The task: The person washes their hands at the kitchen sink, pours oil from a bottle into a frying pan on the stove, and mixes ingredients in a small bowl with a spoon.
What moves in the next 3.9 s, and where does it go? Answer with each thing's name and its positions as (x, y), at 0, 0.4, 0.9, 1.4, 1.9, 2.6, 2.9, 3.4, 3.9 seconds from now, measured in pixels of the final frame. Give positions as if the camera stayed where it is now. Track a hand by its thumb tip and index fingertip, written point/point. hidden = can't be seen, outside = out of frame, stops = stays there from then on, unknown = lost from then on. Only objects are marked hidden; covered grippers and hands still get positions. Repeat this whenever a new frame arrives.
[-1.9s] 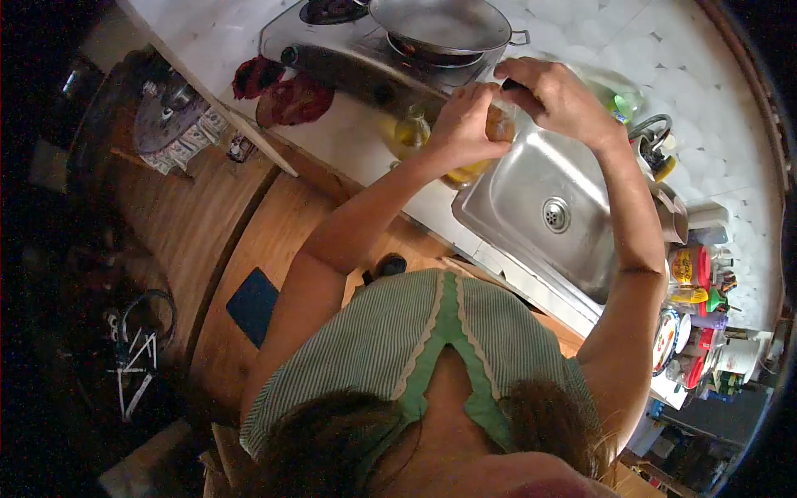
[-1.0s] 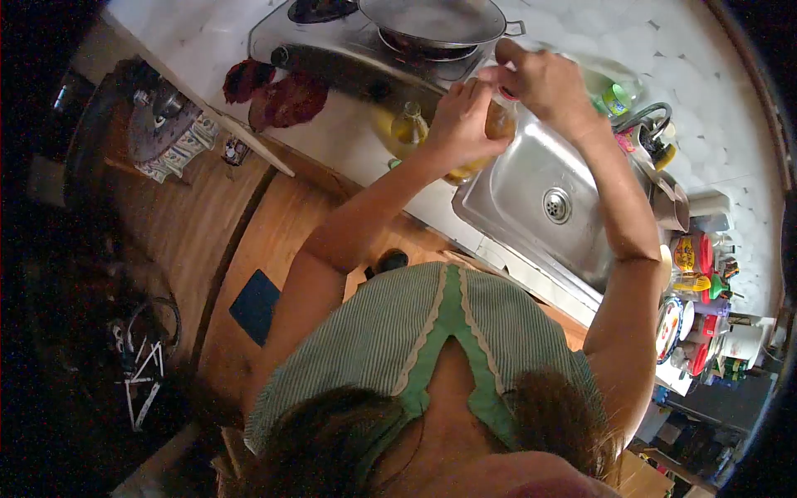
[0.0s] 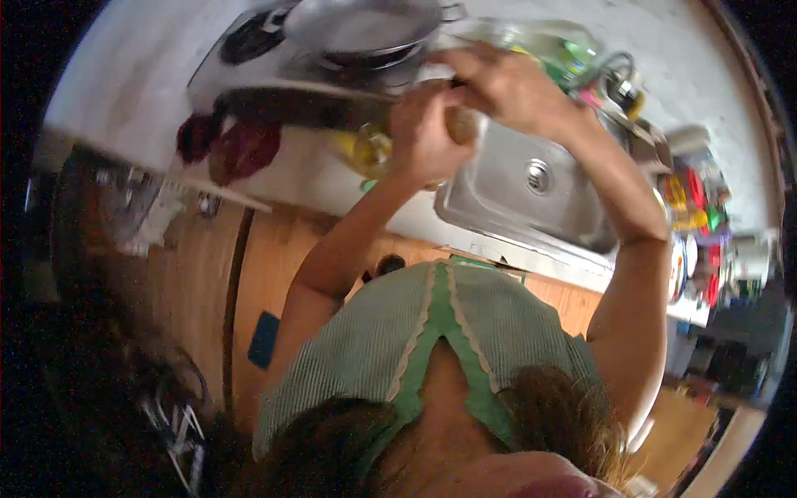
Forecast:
clear plastic bottle of cooking oil: (456, 129) (478, 140) (477, 137) (467, 133) (466, 134) (700, 290) (694, 358) (687, 375) (711, 376)
black bottle cap: (460, 82) hidden hidden hidden hidden (678, 248) (698, 347) (702, 386) (725, 383)
left hand: (467, 130)/(459, 95) (478, 128)/(463, 87) (479, 133)/(458, 90) (471, 139)/(453, 99) (474, 135)/(461, 95) (571, 220)/(570, 166) (615, 288)/(630, 265) (671, 322)/(681, 317) (698, 341)/(704, 338)
right hand: (462, 90)/(444, 61) (464, 102)/(439, 71) (442, 85)/(438, 69) (438, 101)/(432, 89) (442, 88)/(448, 69) (671, 244)/(688, 233) (696, 341)/(706, 336) (701, 378)/(705, 382) (724, 377)/(728, 380)

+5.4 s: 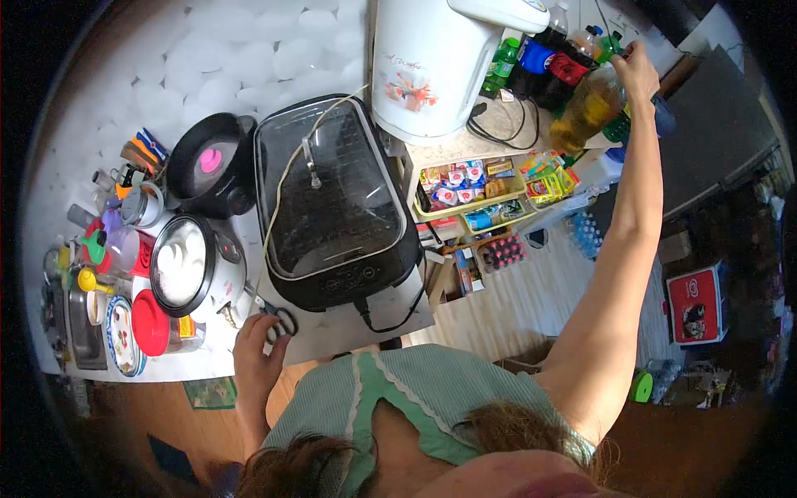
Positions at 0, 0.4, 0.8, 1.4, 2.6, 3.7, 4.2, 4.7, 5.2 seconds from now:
clear plastic bottle of cooking oil: (588, 107) (566, 91) (563, 94) (540, 160) hidden hidden hidden hidden hidden
left hand: (284, 339)/(274, 322) (295, 331)/(286, 314) (290, 348)/(273, 329) (233, 466)/(214, 455) (128, 433)/(120, 426) (96, 382)/(91, 372) (92, 369)/(85, 355) (84, 366)/(79, 352) (90, 372)/(85, 360)
right hand: (614, 54)/(629, 50) (591, 40)/(612, 38) (591, 38)/(614, 43) (448, 173)/(459, 154) (76, 324)/(77, 323) (81, 340)/(81, 334) (69, 316)/(71, 305) (73, 322)/(74, 315) (78, 327)/(77, 318)

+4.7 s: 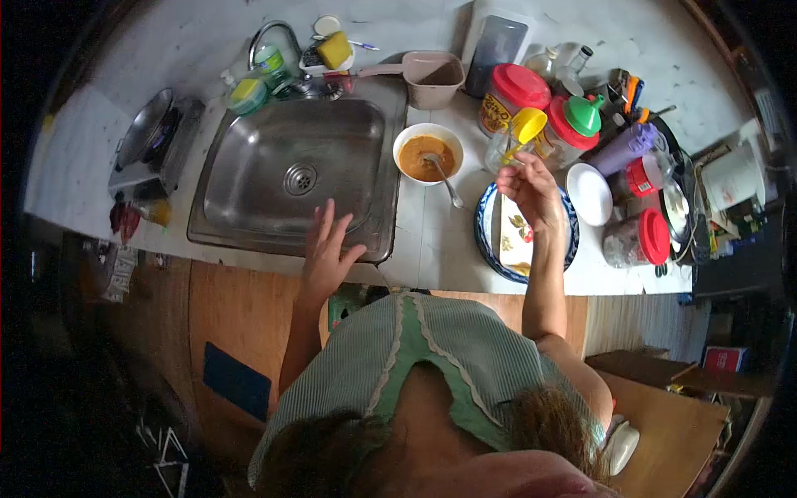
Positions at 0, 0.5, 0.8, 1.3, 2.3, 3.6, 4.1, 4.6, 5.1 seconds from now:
green plastic funnel: (583, 113) (583, 113) (583, 113) (583, 115) (585, 140) (679, 127) (671, 162) stops
red lid of the yellow-label jar: (521, 85) (521, 85) (521, 85) (521, 85) (521, 85) (521, 85) (521, 85) (524, 88) (521, 66)
left hand: (362, 247)/(348, 215) (345, 262)/(338, 236) (349, 262)/(345, 234) (383, 244)/(382, 217) (365, 233)/(366, 209) (406, 231)/(402, 204) (463, 143)/(464, 114) (538, 98)/(537, 67) (538, 65)/(521, 26)
right hand: (530, 166)/(517, 154) (499, 177)/(502, 161) (512, 184)/(513, 171) (598, 98)/(600, 87) (606, 126)/(615, 116) (696, 118)/(702, 104) (683, 148)/(686, 136) (612, 127)/(612, 115) (543, 96)/(539, 93)

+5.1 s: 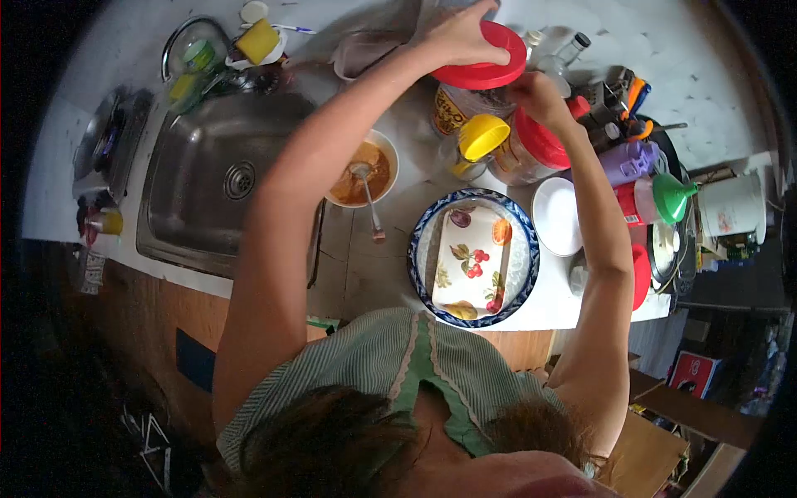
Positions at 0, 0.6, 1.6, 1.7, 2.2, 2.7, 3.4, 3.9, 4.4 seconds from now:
red lid of the yellow-label jar: (481, 56) (267, 135) (227, 183) (226, 184) (212, 204) (213, 204) (229, 197) (236, 191) (228, 190)
left hand: (503, 56)/outside (273, 135)/(262, 84) (232, 183)/(218, 125) (229, 186)/(215, 129) (219, 204)/(204, 148) (221, 207)/(208, 149) (240, 199)/(229, 138) (251, 195)/(244, 134) (243, 194)/(241, 132)
right hand: (512, 96)/(508, 90) (467, 112)/(464, 119) (406, 75)/(400, 67) (366, 109)/(361, 103) (357, 121)/(352, 120) (346, 136)/(343, 135) (342, 153)/(332, 146) (344, 153)/(331, 142) (338, 167)/(329, 151)

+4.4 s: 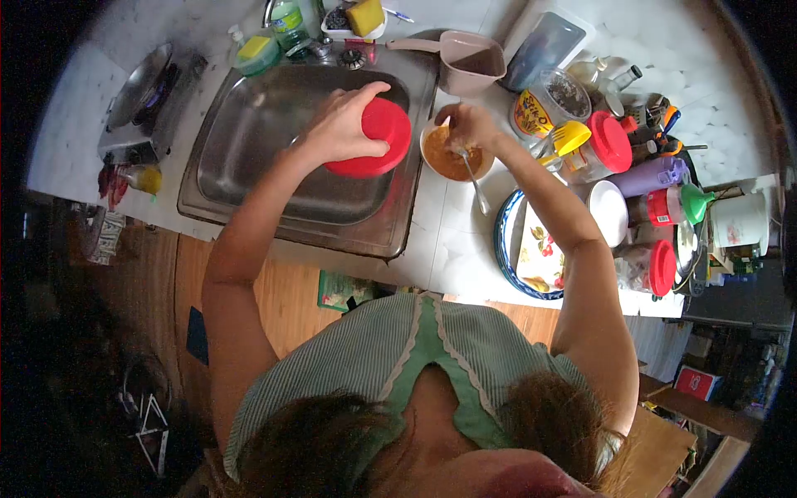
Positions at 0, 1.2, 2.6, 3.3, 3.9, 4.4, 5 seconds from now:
red lid of the yellow-label jar: (369, 137) (363, 157) (430, 104) (568, 97) stops
red lid of the clear jar: (610, 141) (610, 141) (610, 141) (610, 141) (612, 147) (611, 146) (644, 124)
left hand: (381, 145)/(387, 87) (386, 165)/(382, 120) (443, 106)/(441, 61) (582, 112)/(582, 85) (614, 158)/(631, 148) (625, 160)/(627, 140) (672, 127)/(656, 90)
right hand: (451, 143)/(441, 128) (466, 150)/(460, 136) (464, 151)/(462, 136) (590, 219)/(588, 202) (600, 207)/(609, 184) (584, 172)/(609, 161) (604, 150)/(601, 145)

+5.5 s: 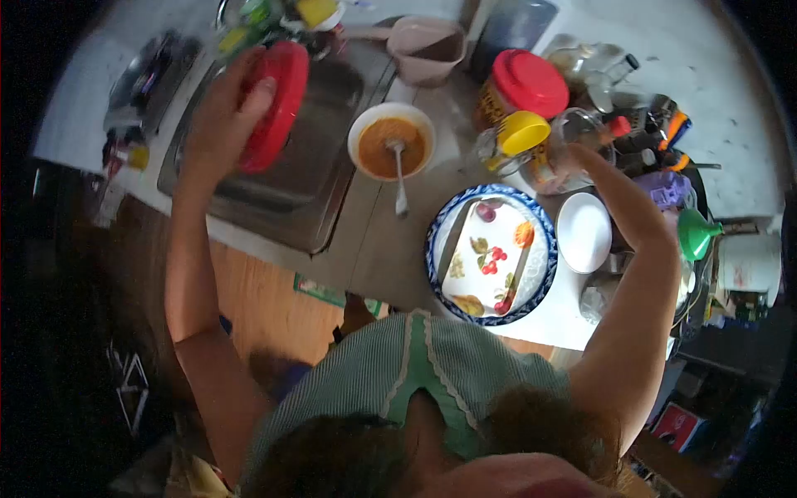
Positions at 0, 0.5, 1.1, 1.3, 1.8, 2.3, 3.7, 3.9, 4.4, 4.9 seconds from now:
red lid of the clear jar: (274, 106) (252, 156) (233, 153) (220, 153) (193, 166) (199, 159) (242, 153) (263, 123) (587, 100) (588, 150)
left hand: (268, 81)/(258, 49) (240, 136)/(235, 110) (223, 131)/(226, 107) (207, 134)/(209, 110) (177, 153)/(181, 130) (184, 146)/(190, 122) (231, 136)/(232, 103) (253, 106)/(255, 72) (629, 111)/(608, 59) (608, 168)/(609, 129)
right hand: (562, 170)/(558, 165) (564, 168)/(560, 158) (585, 139)/(583, 134) (566, 86)/(560, 75) (403, 108)/(400, 105) (386, 104)/(382, 100) (384, 102)/(373, 85) (550, 46)/(563, 34) (566, 137)/(561, 123) (636, 213)/(645, 204)

